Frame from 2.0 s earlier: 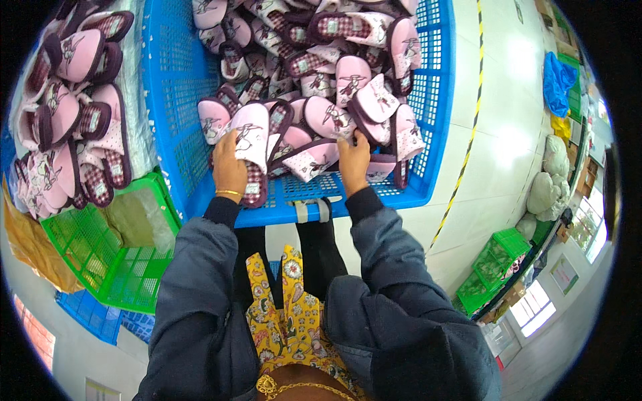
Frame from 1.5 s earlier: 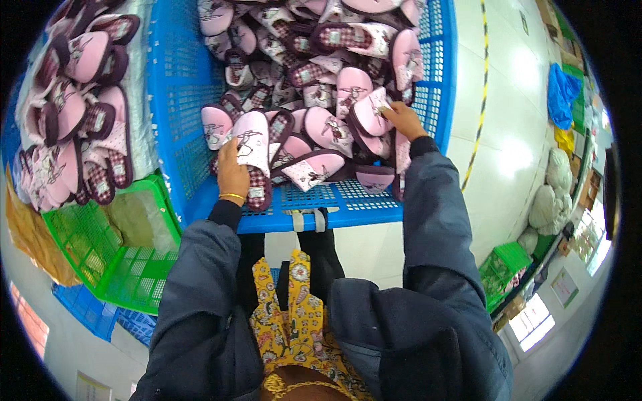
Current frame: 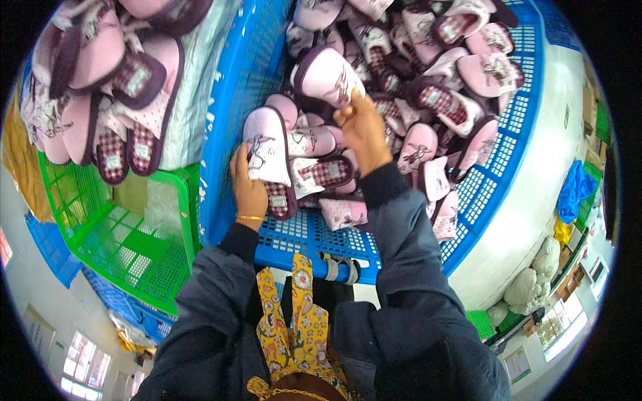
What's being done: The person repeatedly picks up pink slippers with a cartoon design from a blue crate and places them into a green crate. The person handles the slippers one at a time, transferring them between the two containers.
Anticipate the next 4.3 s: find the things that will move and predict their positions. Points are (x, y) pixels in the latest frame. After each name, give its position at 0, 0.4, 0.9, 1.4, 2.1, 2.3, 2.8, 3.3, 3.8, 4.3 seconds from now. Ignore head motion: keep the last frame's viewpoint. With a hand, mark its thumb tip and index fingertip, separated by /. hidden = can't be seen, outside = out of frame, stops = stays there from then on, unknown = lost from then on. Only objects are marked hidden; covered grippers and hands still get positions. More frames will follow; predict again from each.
pink cartoon slipper: (269, 160) (290, 160) (257, 198) hidden (51, 99) (31, 122) stops
pink cartoon slipper: (331, 80) (349, 149) (331, 205) hidden (32, 100) (14, 126) stops
pink cartoon slipper: hidden hidden hidden hidden hidden hidden hidden (308, 70) (314, 68) (353, 104)
left hand: (252, 174)/(247, 142) (281, 181)/(264, 148) (264, 224)/(229, 198) (153, 241)/(126, 221) (191, 263)/(185, 255) (182, 252)/(176, 243) (189, 198)/(186, 187) (241, 161)/(243, 140) (241, 164)/(243, 146) (238, 154)/(240, 142)
right hand: (356, 90)/(353, 94) (327, 174)/(340, 151) (289, 230)/(308, 198) unknown

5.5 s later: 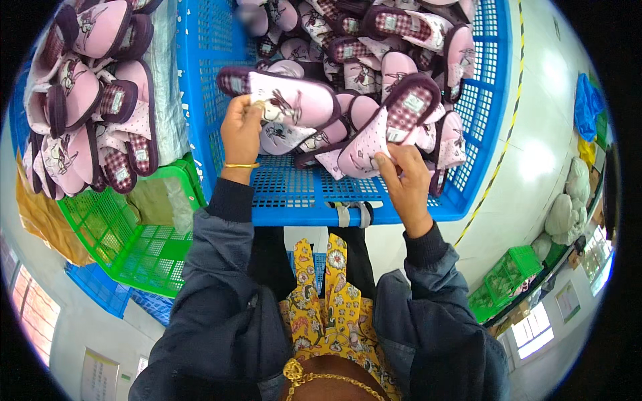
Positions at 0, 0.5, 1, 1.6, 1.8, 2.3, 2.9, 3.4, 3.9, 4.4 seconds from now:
pink cartoon slipper: (281, 97) (312, 146) (264, 178) (22, 234) (25, 196) (44, 164) hidden hidden hidden hidden
pink cartoon slipper: (386, 128) (337, 114) (314, 134) (40, 199) (42, 179) (60, 148) (40, 175) stops
pink cartoon slipper: hidden (260, 76) (260, 76) (260, 76) (260, 76) (260, 76) (260, 76) (268, 67) (261, 64) (247, 95)
pink cartoon slipper: hidden (277, 104) (277, 104) (277, 104) (277, 104) (277, 104) (277, 104) (279, 103) (306, 80) (302, 60)
left hand: (258, 104)/(258, 102) (317, 133)/(315, 113) (298, 177)/(299, 164) (39, 243)/(39, 239) (27, 198)/(29, 198) (43, 156)/(44, 148) (93, 171)/(88, 158) (265, 86)/(262, 84) (263, 65)/(261, 69) (249, 107)/(255, 107)
right hand: (381, 158)/(385, 149) (330, 129)/(332, 118) (380, 146)/(388, 133) (345, 165)/(349, 157) (345, 172)/(349, 164) (342, 185)/(348, 177) (322, 159)/(325, 156) (287, 104)/(287, 88) (312, 97)/(325, 96) (317, 82)/(328, 88)

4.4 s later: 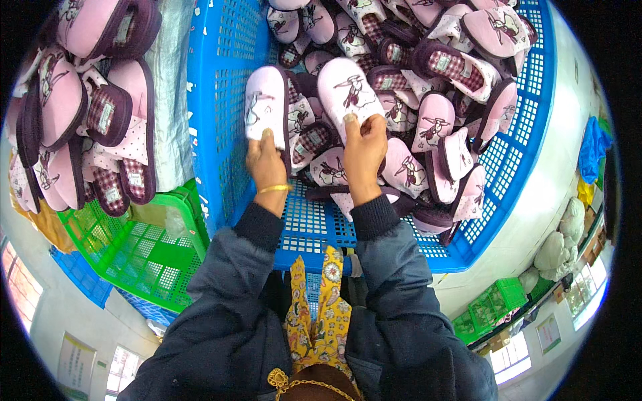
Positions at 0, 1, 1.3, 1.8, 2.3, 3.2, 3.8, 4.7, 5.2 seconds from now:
pink cartoon slipper: (267, 115) (271, 152) (277, 150) (262, 157) (9, 210) (22, 173) hidden hidden hidden
pink cartoon slipper: (352, 100) outside outside outside outside outside hidden hidden hidden
pink cartoon slipper: hidden (297, 92) (310, 90) (330, 132) hidden (35, 149) hidden hidden hidden
pink cartoon slipper: hidden hidden hidden hidden hidden (266, 123) (346, 95) (282, 159) (279, 162)
left hand: (267, 131)/(273, 130) (266, 163)/(273, 161) (274, 161)/(279, 155) (288, 201)/(281, 183) (26, 237)/(31, 231) (38, 208)/(37, 196) (238, 136)/(238, 114) (230, 137)/(233, 125) (229, 134)/(234, 121)
right hand: (350, 117)/(362, 125) (309, 107)/(307, 101) (322, 96)/(337, 102) (317, 184)/(320, 200) (17, 212)/(21, 216) (155, 183)/(158, 184) (333, 111)/(342, 92) (283, 155)/(292, 140) (320, 90)/(318, 81)

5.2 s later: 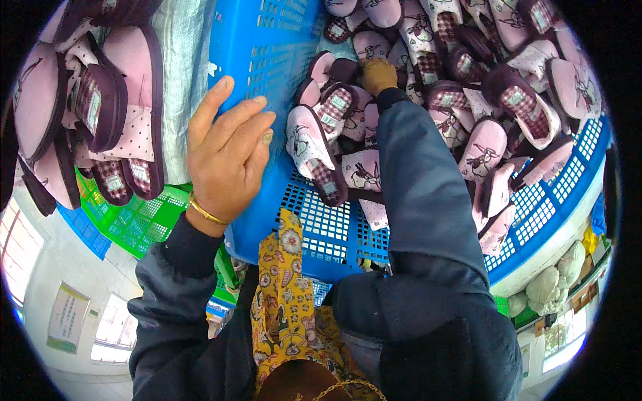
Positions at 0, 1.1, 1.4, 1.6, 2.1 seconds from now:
pink cartoon slipper: (372, 52) (347, 111) (353, 96) (348, 84) (350, 69)
right hand: (363, 75)/(362, 63) (343, 120)/(358, 120) (356, 97)/(355, 100) (360, 91)/(361, 92) (344, 71)/(356, 75)

